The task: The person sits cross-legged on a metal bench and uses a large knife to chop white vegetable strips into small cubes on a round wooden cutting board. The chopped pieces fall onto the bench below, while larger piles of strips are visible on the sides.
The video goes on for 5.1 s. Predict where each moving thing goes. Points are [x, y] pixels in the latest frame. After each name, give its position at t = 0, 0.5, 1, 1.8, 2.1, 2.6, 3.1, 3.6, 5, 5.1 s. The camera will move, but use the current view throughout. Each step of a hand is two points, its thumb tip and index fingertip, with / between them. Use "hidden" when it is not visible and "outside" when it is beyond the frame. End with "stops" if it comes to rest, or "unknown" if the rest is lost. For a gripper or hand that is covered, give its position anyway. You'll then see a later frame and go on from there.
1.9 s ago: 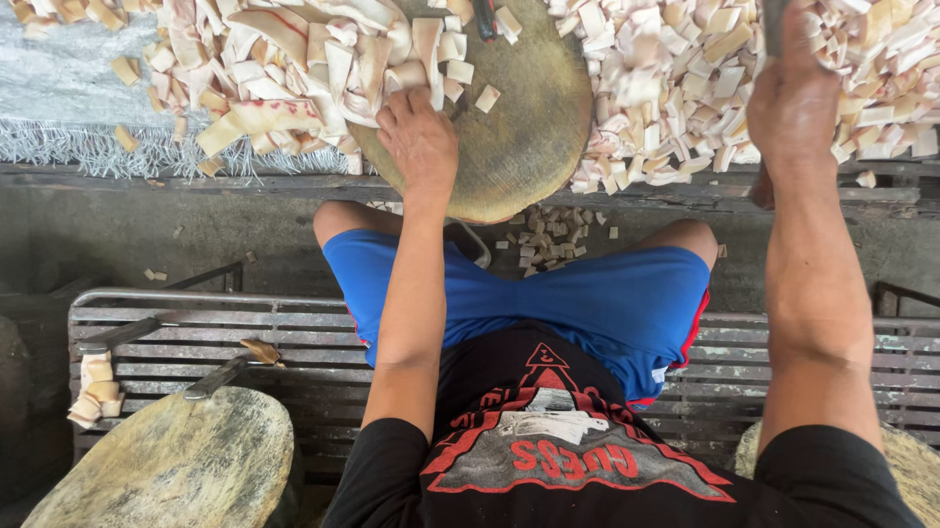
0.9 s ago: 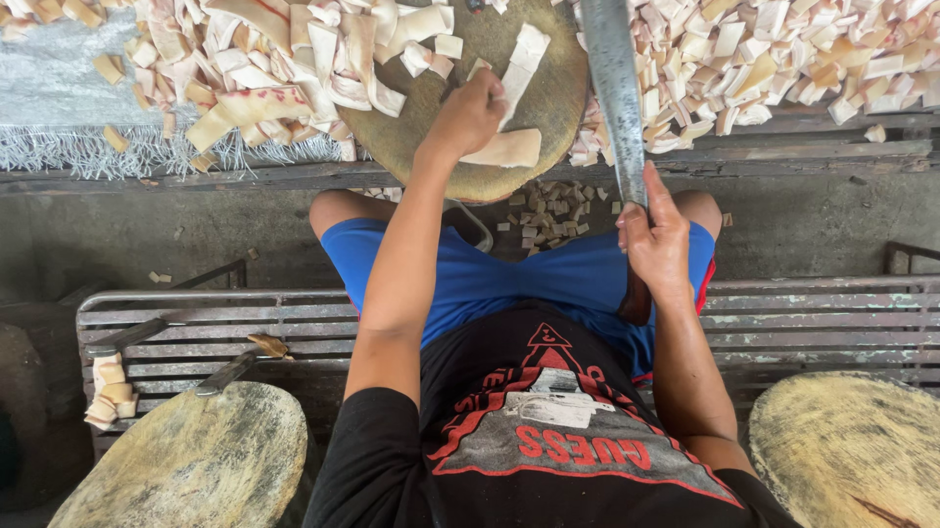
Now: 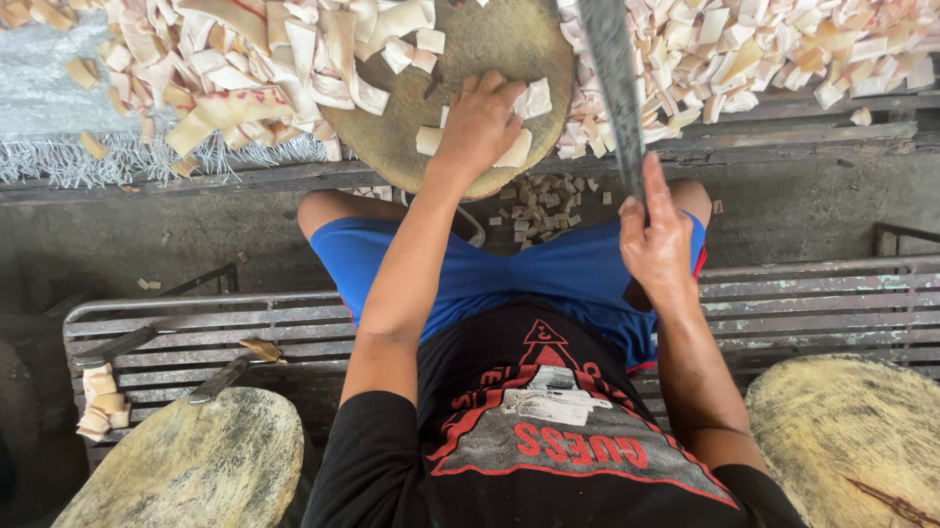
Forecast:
large knife with wooden handle: [621, 103] [573, 97] [553, 105] [556, 111] [617, 106] [548, 120] [541, 116] [528, 119] [569, 95] [571, 95]
narrow white strip: [529, 101] [524, 110] [498, 116] [498, 136] [524, 117] [495, 138] [485, 146] [478, 149] hidden hidden
wide cream strip: [492, 147] [492, 147] [491, 171] [336, 90] [336, 90] [336, 90] [336, 90] [336, 90] hidden hidden
left hand: [516, 123]/[519, 85] [521, 123]/[506, 92] [481, 179]/[476, 155] [480, 162]/[476, 128] [513, 108]/[518, 52] [462, 169]/[474, 151] [453, 168]/[466, 151] [453, 167]/[465, 152] [360, 115]/[341, 86] [365, 110]/[351, 77]
right hand: [637, 203]/[659, 154] [615, 221]/[619, 171] [604, 222]/[603, 174] [611, 225]/[607, 178] [636, 210]/[653, 167] [602, 231]/[600, 186] [597, 229]/[593, 185] [585, 237]/[585, 193] [614, 201]/[617, 153] [614, 200]/[618, 154]

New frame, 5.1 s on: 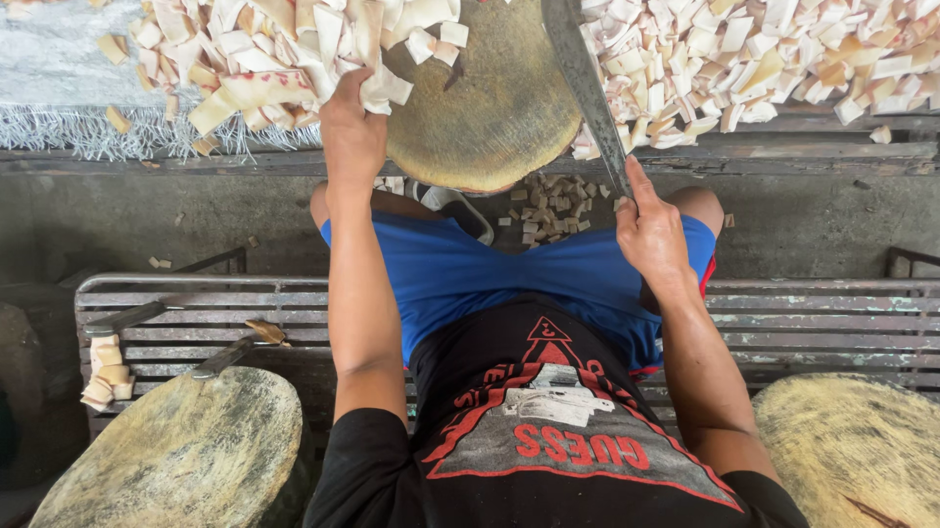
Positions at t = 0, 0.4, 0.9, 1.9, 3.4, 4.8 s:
large knife with wooden handle: [590, 95] [607, 104] [639, 96] [546, 109] [494, 180] [619, 102]
broad white strip: [366, 44] [518, 132] [513, 154] [502, 152] [490, 157] hidden
left hand: [383, 100]/[371, 67] [479, 121]/[461, 89] [468, 197]/[473, 159] [467, 184]/[478, 165] [406, 151]/[404, 137] [490, 173]/[476, 134]
right hand: [627, 203]/[634, 157] [629, 213]/[647, 165] [636, 225]/[656, 184] [598, 230]/[600, 188] [589, 254]/[574, 214] [636, 215]/[653, 176]

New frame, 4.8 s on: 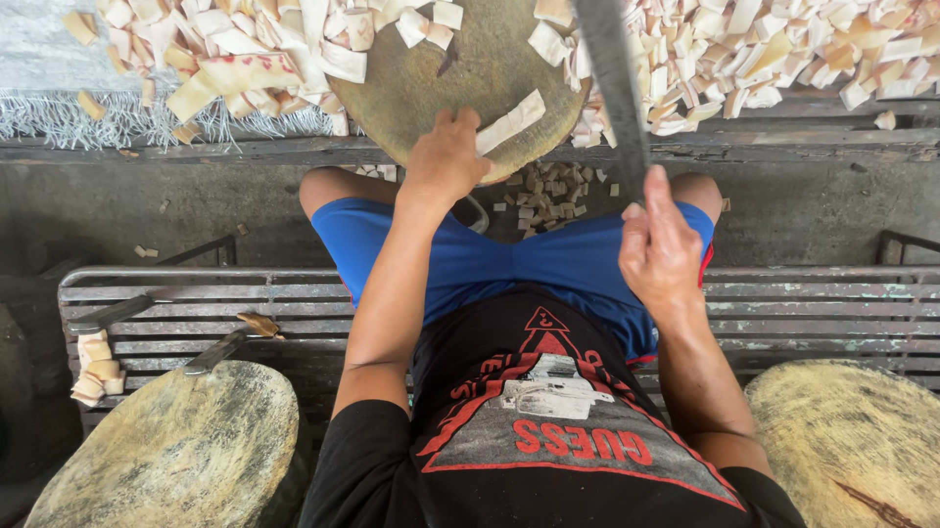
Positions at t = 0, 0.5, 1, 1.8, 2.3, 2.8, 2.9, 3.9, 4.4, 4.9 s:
large knife with wooden handle: [620, 95] [593, 99] [567, 103] [498, 145] [525, 137] [559, 75] [562, 74] [600, 91] [545, 101] [502, 126]
slim white strip: [508, 123] [500, 138] [491, 144] [476, 155] hidden hidden hidden hidden hidden hidden
left hand: [485, 167]/[471, 126] [474, 165]/[478, 135] [477, 172]/[473, 145] [472, 172]/[463, 152] [379, 76]/[380, 45] outside outside [459, 193]/[451, 163] [469, 182]/[461, 156] [463, 180]/[452, 148]
right hand: [635, 212]/[654, 172] [620, 223]/[632, 180] [604, 227]/[613, 183] [573, 241]/[565, 195] [590, 235]/[584, 193] [606, 183]/[609, 136] [610, 184]/[615, 135] [618, 230]/[630, 188] [595, 232]/[599, 185] [574, 230]/[569, 185]

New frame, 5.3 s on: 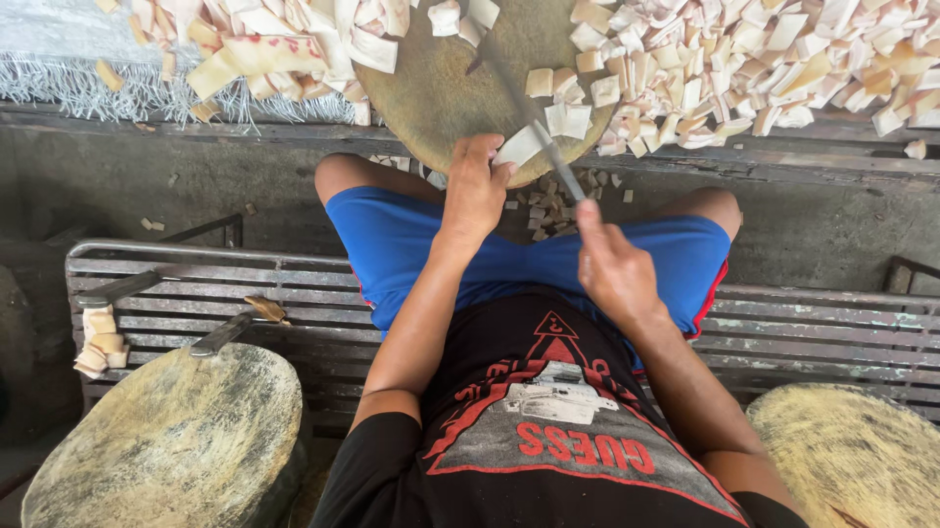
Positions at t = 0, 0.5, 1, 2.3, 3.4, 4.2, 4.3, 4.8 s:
large knife with wooden handle: [538, 129] [531, 152] [508, 183] [668, 89] [622, 104] [656, 122] [576, 124] [654, 128]
long white strip: hidden hidden hidden hidden [562, 135] [519, 156] stops
left hand: [509, 167]/[497, 140] [510, 171]/[487, 148] [447, 148]/[426, 137] unknown
right hand: [596, 243]/[598, 198] [593, 256]/[592, 211] [605, 265]/[591, 228] [658, 169]/[690, 112] [646, 224]/[660, 176] [652, 239]/[676, 200] [617, 245]/[627, 199] [658, 254]/[684, 221]

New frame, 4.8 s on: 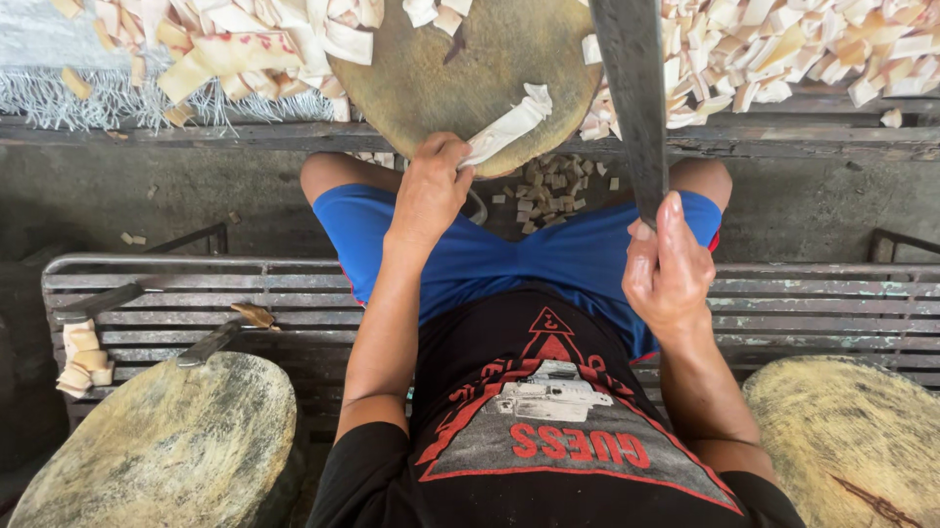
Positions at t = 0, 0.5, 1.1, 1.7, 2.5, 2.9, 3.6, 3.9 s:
large knife with wooden handle: [639, 103] [600, 106] [509, 131] [502, 137] [571, 62] [558, 48] outside outside
long white strip: [496, 135] [496, 138] [495, 140] [478, 146] hidden hidden hidden hidden
bunch of pale strips: hidden hidden hidden hidden [332, 11] [309, 33] outside outside
left hand: [470, 168]/[467, 149] [477, 169]/[473, 151] [487, 170]/[483, 156] [470, 184]/[451, 158] [326, 27]/[286, 1] [274, 8]/outside outside outside
right hand: [648, 232]/[674, 195] [623, 234]/[638, 193] [580, 237]/[575, 193] [573, 241]/[563, 194] [590, 133]/[600, 84] [569, 103]/[593, 59] outside outside

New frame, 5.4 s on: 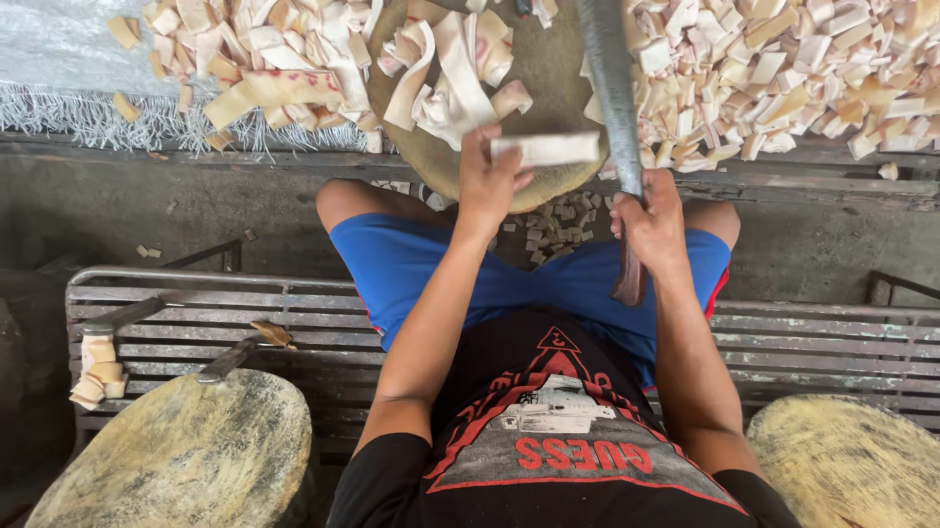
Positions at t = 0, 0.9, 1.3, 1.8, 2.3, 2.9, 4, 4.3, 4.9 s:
large knife with wooden handle: [618, 117] [609, 138] [662, 125] [606, 142] [583, 153] [582, 144] [727, 93] [713, 113] [693, 126]
thick white strip: [545, 150] [572, 153] [571, 148] [577, 146] [571, 147] [552, 150] hidden hidden hidden
curled pinkish white strip: [507, 101] [507, 101] [507, 101] [507, 101] [507, 101] [507, 101] [532, 78] [580, 41] [521, 70]
left hand: [517, 145]/[498, 122] [537, 183]/[545, 149] [545, 175]/[546, 147] [556, 170]/[554, 146] [565, 167]/[559, 141] [514, 149]/[499, 110] [533, 85]/[518, 84] [562, 45]/[563, 55] [542, 81]/[531, 72]
right hand: [621, 198]/[632, 184] [650, 255]/[657, 213] [674, 243]/[703, 217] [650, 256]/[656, 214] [641, 266]/[641, 223] [640, 265]/[647, 223] [733, 160]/[756, 107] [715, 188]/[745, 143] [703, 230]/[734, 184]

